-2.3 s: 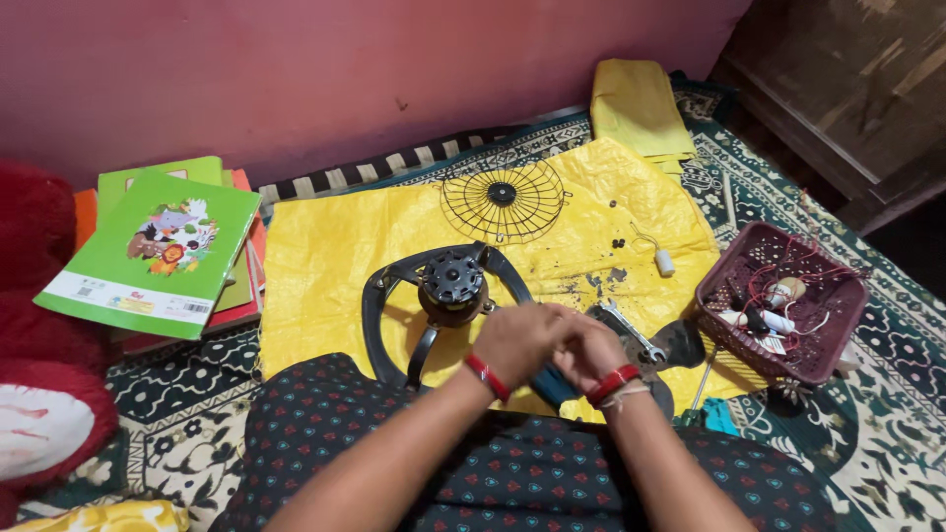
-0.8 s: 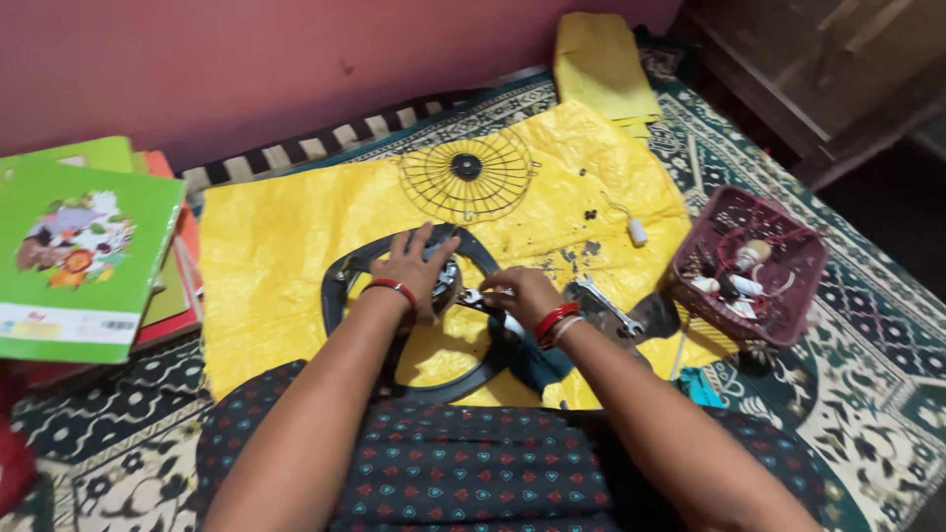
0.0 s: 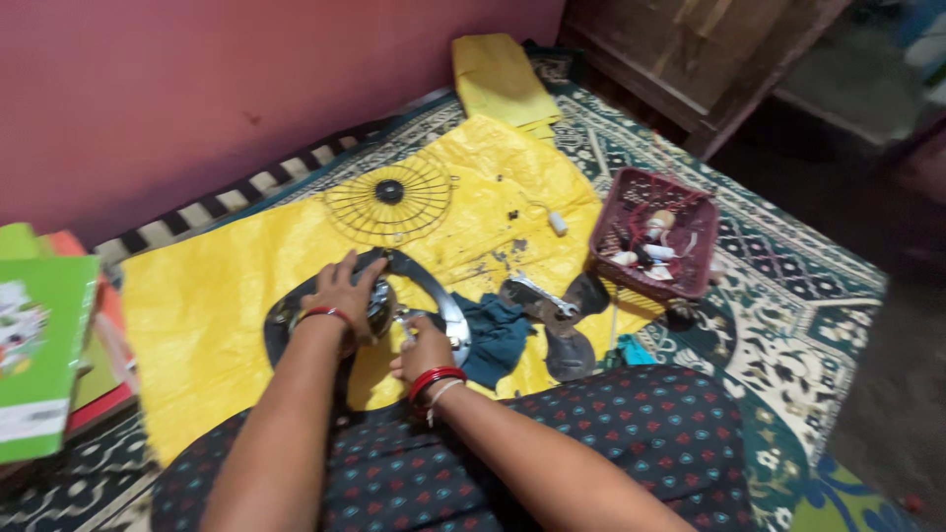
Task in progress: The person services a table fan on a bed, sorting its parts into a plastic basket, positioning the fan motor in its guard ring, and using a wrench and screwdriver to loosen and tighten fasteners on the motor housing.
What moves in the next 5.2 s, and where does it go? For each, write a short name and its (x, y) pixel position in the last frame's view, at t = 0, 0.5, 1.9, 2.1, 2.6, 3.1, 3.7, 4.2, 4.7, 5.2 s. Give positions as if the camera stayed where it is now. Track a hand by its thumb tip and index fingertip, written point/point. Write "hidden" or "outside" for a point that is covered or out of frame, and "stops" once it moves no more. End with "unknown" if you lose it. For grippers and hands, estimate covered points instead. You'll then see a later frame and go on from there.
small steel wrench: (408, 328) (424, 315) (427, 310) (426, 310) (425, 322) (423, 316) (426, 308) (430, 315) stops
left hand: (370, 350)/(382, 261) (376, 352)/(389, 262) (378, 336)/(391, 257) (377, 341)/(392, 261) (378, 350)/(393, 270) (389, 321)/(392, 254) (398, 325)/(398, 261) (407, 325)/(400, 267) (403, 329)/(401, 267) (400, 335)/(402, 265)
right hand: (400, 339)/(394, 318) (440, 316)/(424, 308) (444, 313)/(435, 305) (440, 312)/(423, 306) (436, 319)/(426, 317) (427, 324)/(429, 312) (442, 305)/(424, 303) (445, 319)/(430, 311) stops

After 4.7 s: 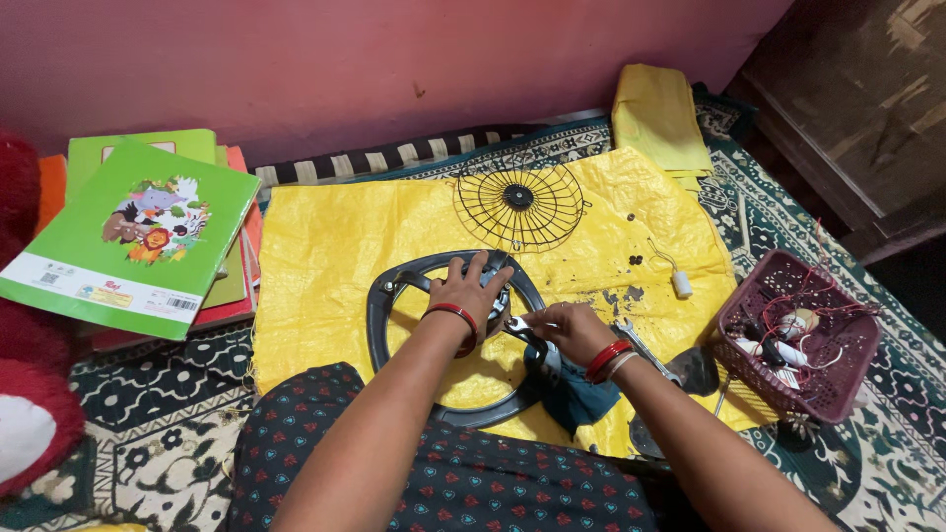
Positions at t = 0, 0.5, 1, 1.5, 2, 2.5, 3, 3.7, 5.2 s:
right hand: (536, 333)/(525, 319) (539, 331)/(527, 320) (534, 331)/(522, 324) (522, 335)/(518, 321) (510, 328)/(519, 310) (538, 326)/(529, 313) (531, 331)/(523, 322) (533, 340)/(526, 328) (532, 331)/(522, 322)

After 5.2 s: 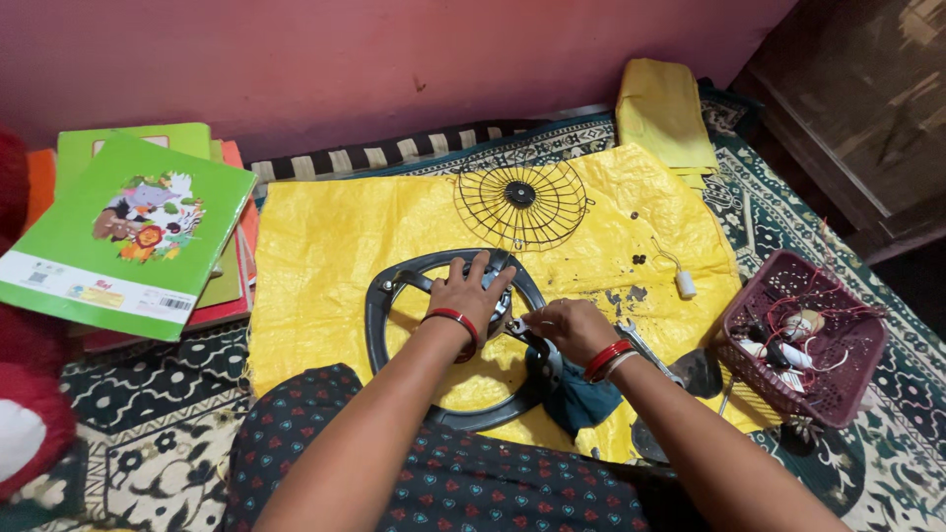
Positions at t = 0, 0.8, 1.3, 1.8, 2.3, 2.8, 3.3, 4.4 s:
small steel wrench: (520, 325) (518, 333) (520, 325) (521, 313) (515, 316) (555, 322) (572, 320) (529, 320)
left hand: (501, 323)/(512, 267) (475, 344)/(511, 271) (481, 321)/(510, 255) (478, 319)/(507, 250) (488, 321)/(509, 258) (498, 325)/(516, 262) (481, 329)/(512, 259) (496, 322)/(513, 259)
right hand: (533, 329)/(524, 320) (531, 340)/(526, 332) (523, 331)/(529, 323) (535, 323)/(534, 314) (525, 317)/(520, 313) (559, 326)/(554, 314) (575, 322)/(600, 305) (553, 329)/(544, 320)

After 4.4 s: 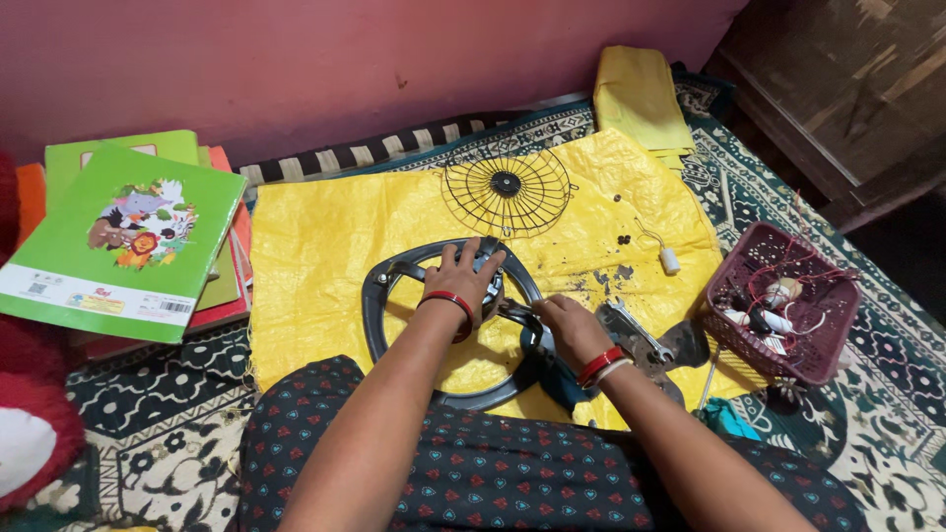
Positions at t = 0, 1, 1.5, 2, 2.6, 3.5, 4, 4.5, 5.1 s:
small steel wrench: (520, 307) (528, 314) (512, 310) (513, 311) (661, 356) (636, 296) stops
left hand: (489, 312)/(502, 249) (483, 314)/(500, 251) (491, 311)/(501, 253) (479, 311)/(500, 247) (474, 316)/(478, 247) (592, 307)/(581, 280) (580, 290)/(594, 260) (557, 298)/(562, 292) (554, 357)/(555, 346)
right hand: (544, 315)/(535, 307) (530, 321)/(525, 309) (534, 318)/(526, 313) (518, 321)/(521, 312) (641, 354)/(642, 345) (605, 325)/(609, 315) (596, 337)/(597, 330) (593, 333)/(593, 327) (566, 336)/(551, 341)

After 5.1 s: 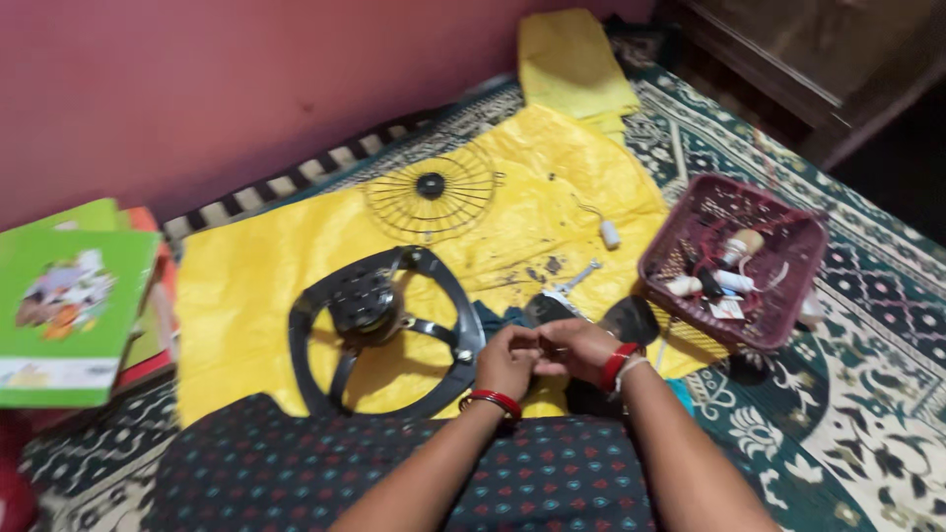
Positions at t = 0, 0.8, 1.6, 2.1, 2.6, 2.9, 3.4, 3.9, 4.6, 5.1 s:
small steel wrench: (576, 278) (576, 278) (576, 278) (576, 278) (576, 278) (588, 278) (593, 272) (524, 295) (483, 322) (489, 319)
small black fastener: hidden (512, 340) (495, 325) (485, 315) (493, 332) (489, 335) (475, 328) (487, 302) stops
left hand: (534, 350)/(534, 338) (510, 345)/(503, 323) (508, 333)/(499, 335) (479, 313)/(486, 305) (488, 339)/(487, 328) (487, 348)/(488, 329) (478, 344)/(472, 324) (485, 310)/(481, 294) stops
right hand: (543, 327)/(529, 334) (526, 323)/(517, 339) (511, 313)/(512, 341) (555, 296)/(541, 308) (531, 364)/(532, 352) (585, 299)/(584, 289) (585, 294)/(592, 291) (539, 314)/(533, 302) (511, 309)/(497, 322) (512, 307)/(499, 324)

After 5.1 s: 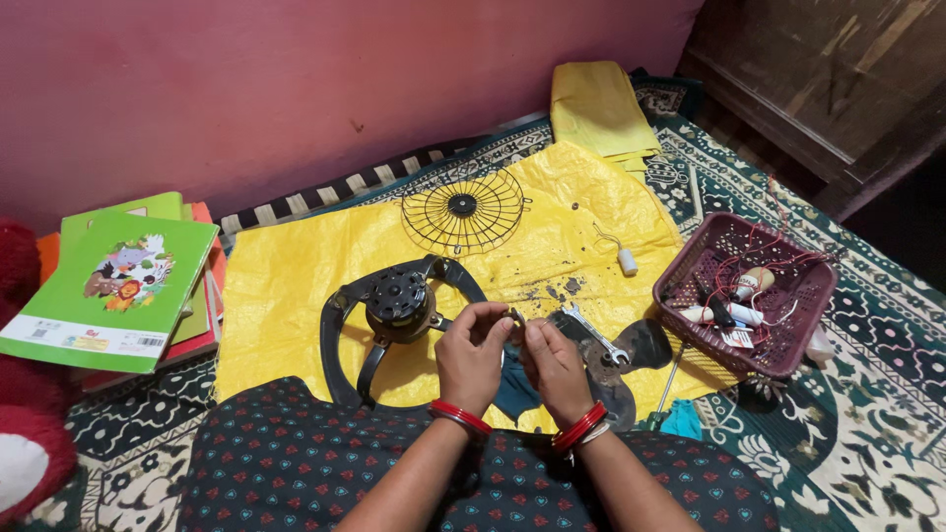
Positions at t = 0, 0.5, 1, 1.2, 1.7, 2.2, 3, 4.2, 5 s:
small steel wrench: (520, 324) (521, 324) (518, 338) (518, 334) (512, 344) (508, 352) (503, 352) hidden (549, 330)
small black fastener: (513, 313) (517, 317) (513, 334) (516, 327) hidden hidden hidden hidden (494, 327)
left hand: (507, 322)/(504, 313) (503, 320)/(510, 317) (500, 333)/(507, 332) (504, 327)/(508, 325) (504, 330)/(496, 329) (501, 346)/(499, 340) (503, 338)/(494, 336) (508, 323)/(503, 331) (487, 330)/(491, 322)
right hand: (533, 328)/(518, 343) (528, 332)/(521, 328) (529, 350)/(521, 344) (527, 346)/(517, 344) (520, 337)/(513, 355) (515, 346)/(510, 368) (522, 339)/(511, 362) (520, 340)/(518, 356) (553, 324)/(552, 319)

